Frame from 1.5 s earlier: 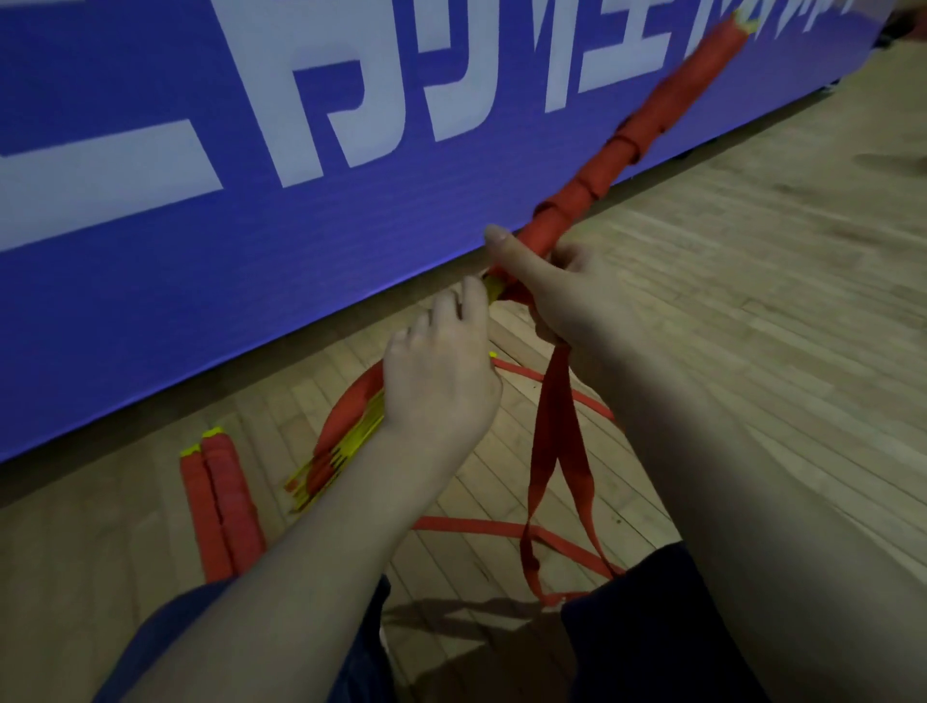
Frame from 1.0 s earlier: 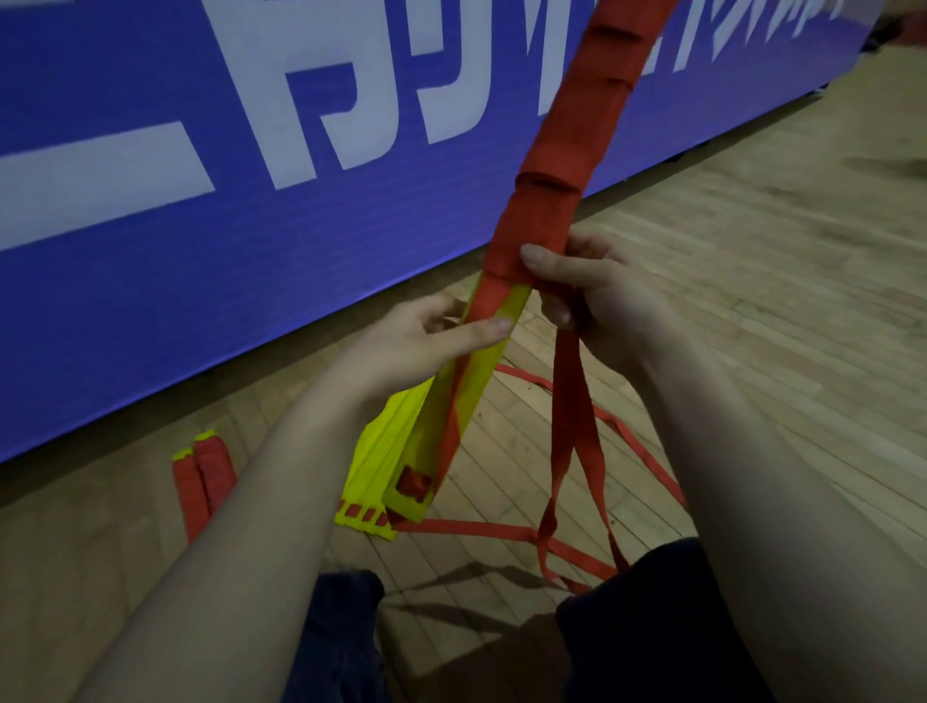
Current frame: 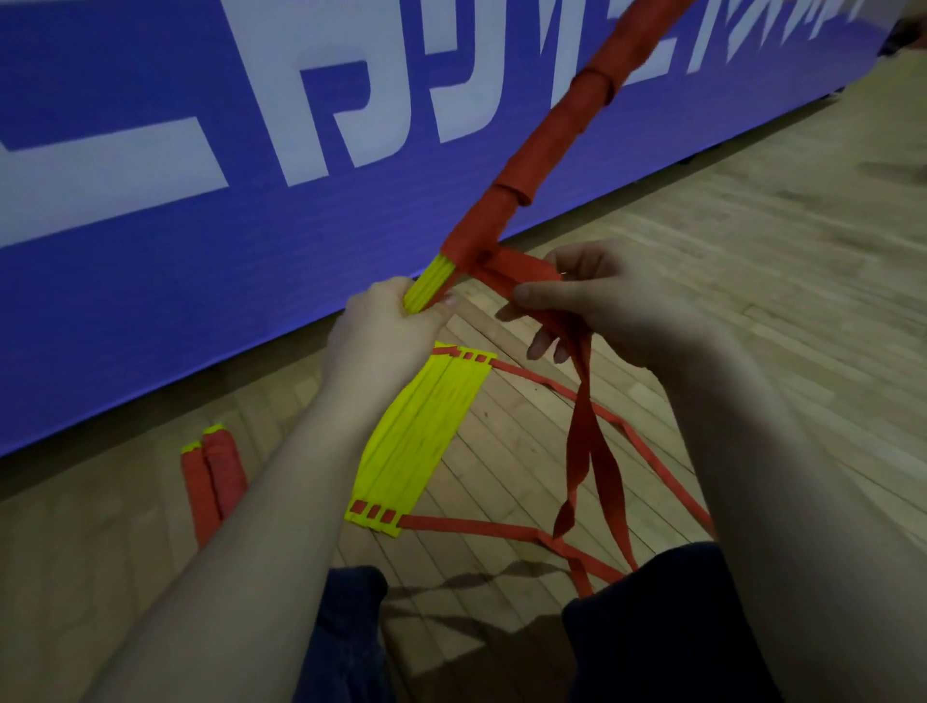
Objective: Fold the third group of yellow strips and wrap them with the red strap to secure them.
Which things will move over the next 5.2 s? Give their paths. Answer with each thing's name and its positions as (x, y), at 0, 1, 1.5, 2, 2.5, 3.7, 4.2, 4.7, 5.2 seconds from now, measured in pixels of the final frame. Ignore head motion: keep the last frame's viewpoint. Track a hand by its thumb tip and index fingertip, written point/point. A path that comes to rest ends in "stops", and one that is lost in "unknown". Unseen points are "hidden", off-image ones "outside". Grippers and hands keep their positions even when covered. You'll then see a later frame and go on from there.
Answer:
bundle of yellow strips with red strap: (490, 220) (568, 207) (559, 218) (507, 231) (573, 244) (494, 222) (534, 225) (546, 218) (529, 235)
left hand: (461, 290)/(433, 320) (544, 362)/(537, 358) (521, 342)/(507, 348) (472, 312)/(422, 312) (528, 336)/(485, 302) (474, 303)/(452, 307) (514, 343)/(480, 312) (529, 340)/(508, 368) (476, 325)/(438, 304)
right hand: (515, 295)/(512, 295) (563, 228)/(579, 235) (563, 250)/(553, 264) (516, 285)/(504, 296) (516, 239)/(522, 269) (495, 297)/(484, 307) (495, 266)/(497, 291) (524, 263)/(528, 298) (486, 314)/(503, 327)

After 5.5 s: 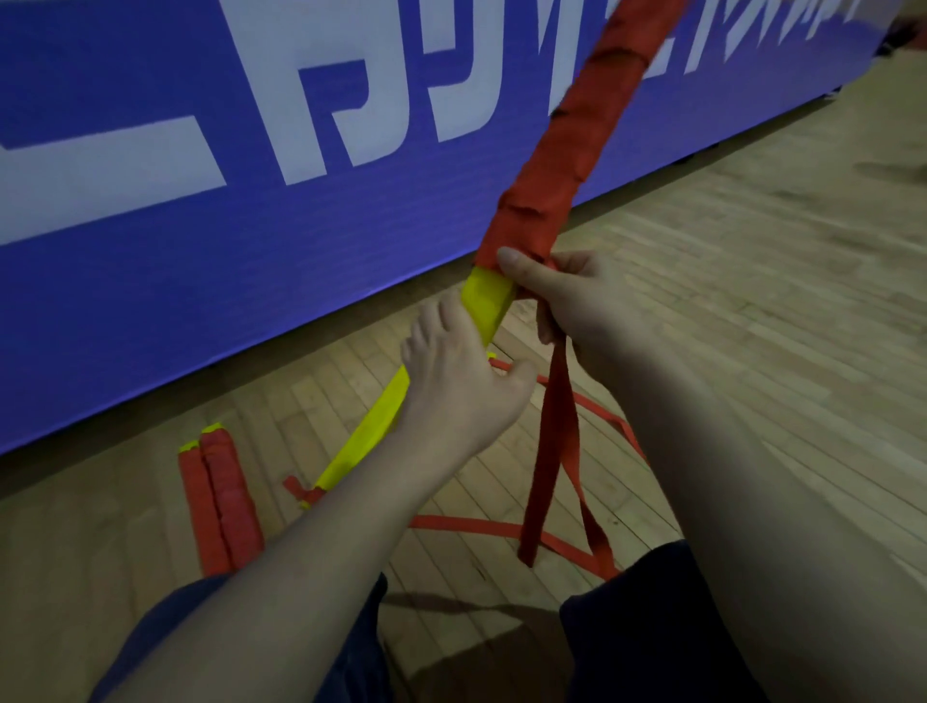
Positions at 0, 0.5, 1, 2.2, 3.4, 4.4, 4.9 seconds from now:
bundle of yellow strips with red strap: (530, 217) (555, 201) (508, 194) (584, 216) (490, 200) (595, 209) (575, 202)
left hand: (523, 352)/(461, 293) (492, 316)/(513, 325) (499, 337)/(496, 294) (526, 344)/(506, 369) (472, 274)/(434, 317) (510, 299)/(481, 270) unknown
right hand: (500, 254)/(508, 295) (551, 246)/(546, 284) (529, 298)/(506, 305) (503, 291)/(486, 295) (497, 293)/(479, 306) (542, 245)/(538, 289) (541, 264)/(568, 300)

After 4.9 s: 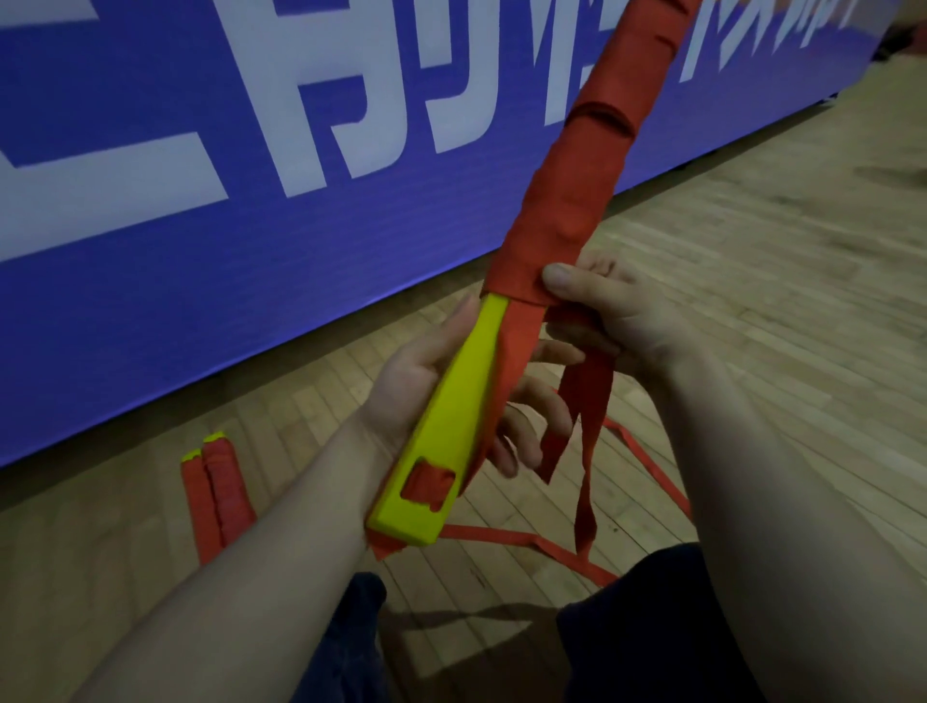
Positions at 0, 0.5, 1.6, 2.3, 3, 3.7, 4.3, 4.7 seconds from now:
bundle of yellow strips with red strap: (558, 215) (504, 205) (599, 240) (541, 212) (484, 222) (527, 217) (493, 205) (514, 232)
right hand: (527, 274)/(553, 309) (525, 301)/(502, 302) (508, 263)/(532, 287) (532, 250)/(533, 307) (501, 255)/(507, 302) (491, 272)/(505, 291) (512, 276)/(496, 288) (493, 295)/(486, 317)

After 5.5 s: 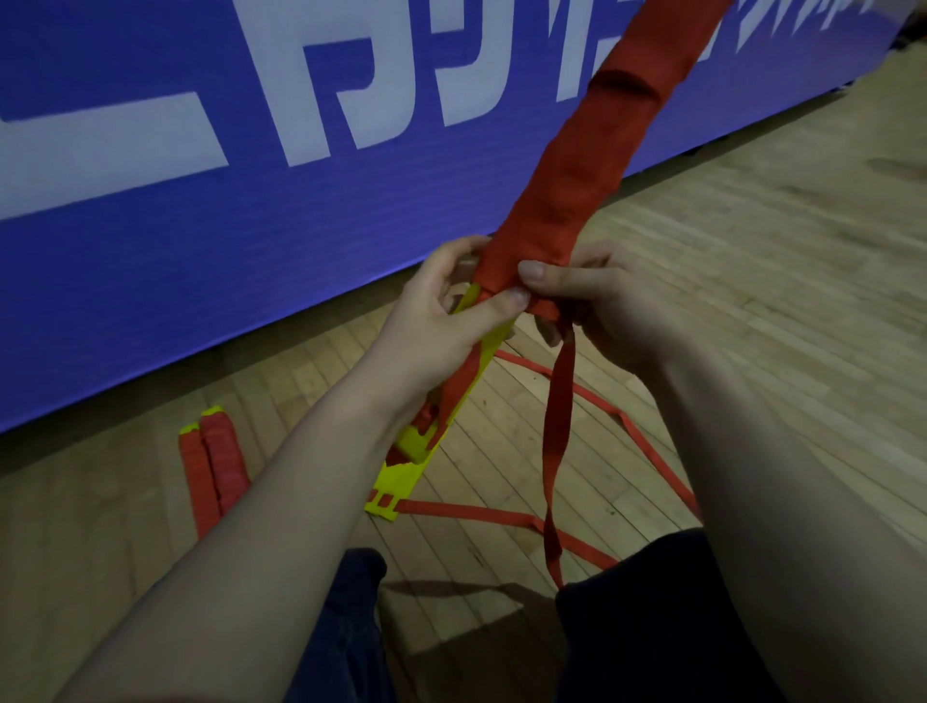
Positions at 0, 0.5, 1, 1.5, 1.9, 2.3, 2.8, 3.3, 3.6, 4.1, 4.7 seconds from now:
bundle of yellow strips with red strap: (561, 199) (489, 196) (510, 202) (509, 206) (586, 207) (592, 206) (455, 176) (495, 209) (570, 203) (545, 171) (514, 192)
left hand: (526, 296)/(504, 244) (479, 269)/(489, 258) (484, 279)/(490, 255) (486, 276)/(415, 187) (510, 311)/(494, 279) (526, 395)/(499, 382) (473, 306)/(453, 309) (473, 326)/(445, 319) (492, 344)/(474, 281) (556, 338)/(583, 346) (462, 323)/(443, 311)
right hand: (517, 270)/(526, 303) (510, 290)/(505, 300) (527, 255)/(540, 272) (461, 232)/(500, 275) (506, 269)/(515, 280) (513, 280)/(547, 290) (481, 300)/(471, 307) (475, 241)/(482, 292) (497, 246)/(521, 269) (524, 232)/(525, 259) (490, 281)/(503, 289)

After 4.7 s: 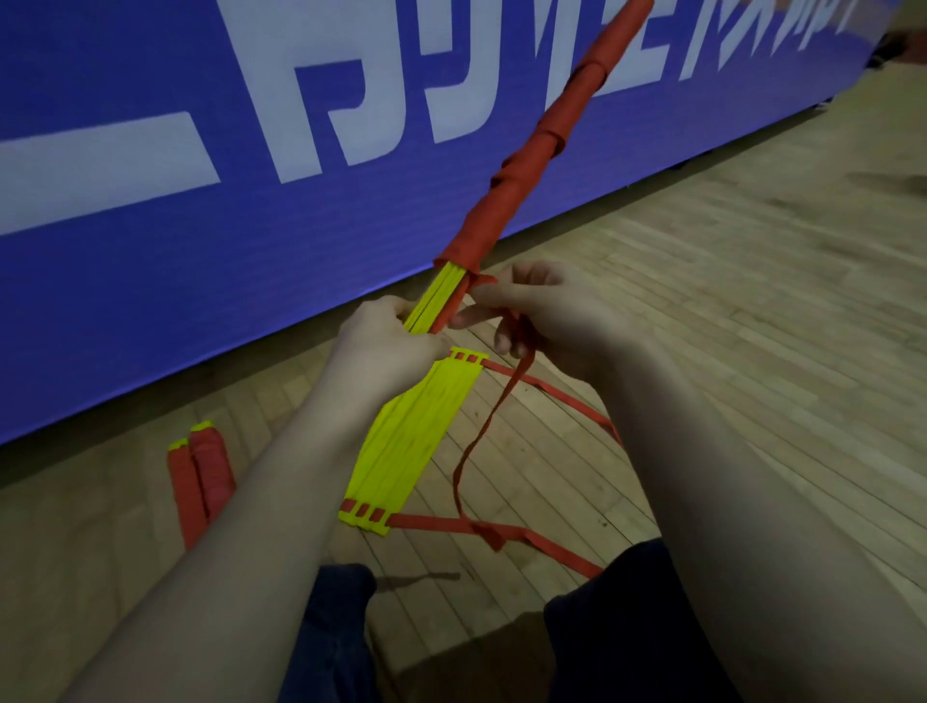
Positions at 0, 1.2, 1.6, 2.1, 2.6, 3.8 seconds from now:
bundle of yellow strips with red strap: (495, 210) (582, 210) (560, 228) (476, 231) (573, 235) (554, 224)
left hand: (448, 338)/(429, 326) (529, 337)/(482, 288) (519, 338)/(506, 358) (476, 344)/(464, 352) (524, 336)/(476, 319) (491, 303)/(455, 324)
right hand: (473, 296)/(486, 304) (496, 283)/(512, 305) (487, 274)/(515, 327) (476, 257)/(478, 320) (496, 272)/(500, 299) (483, 270)/(476, 303)

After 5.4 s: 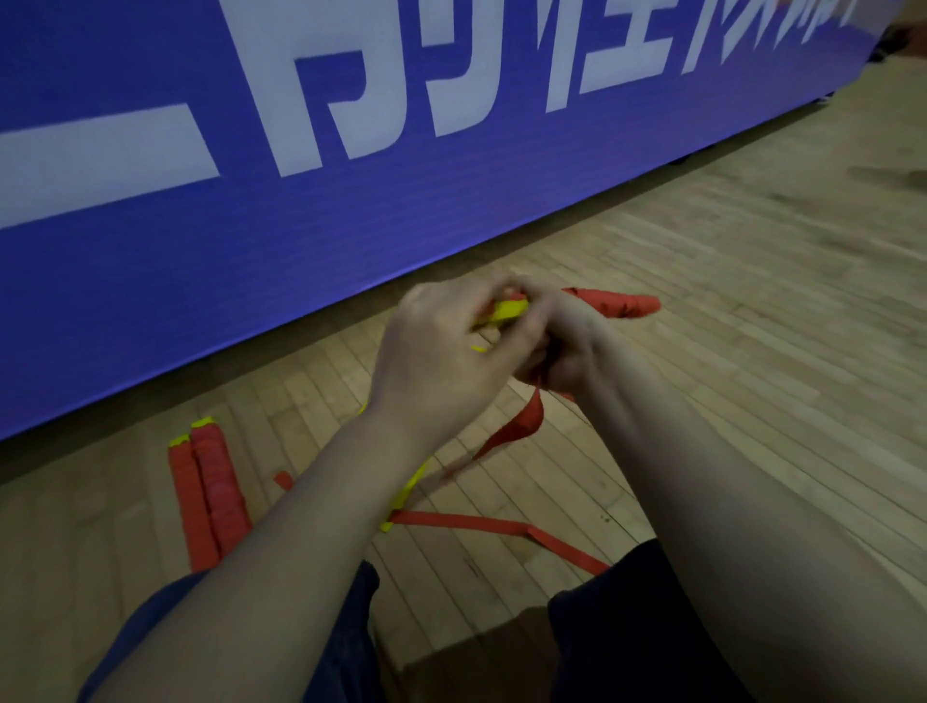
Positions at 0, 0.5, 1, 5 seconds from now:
bundle of yellow strips with red strap: (558, 304) (499, 316) (439, 327) (495, 347)

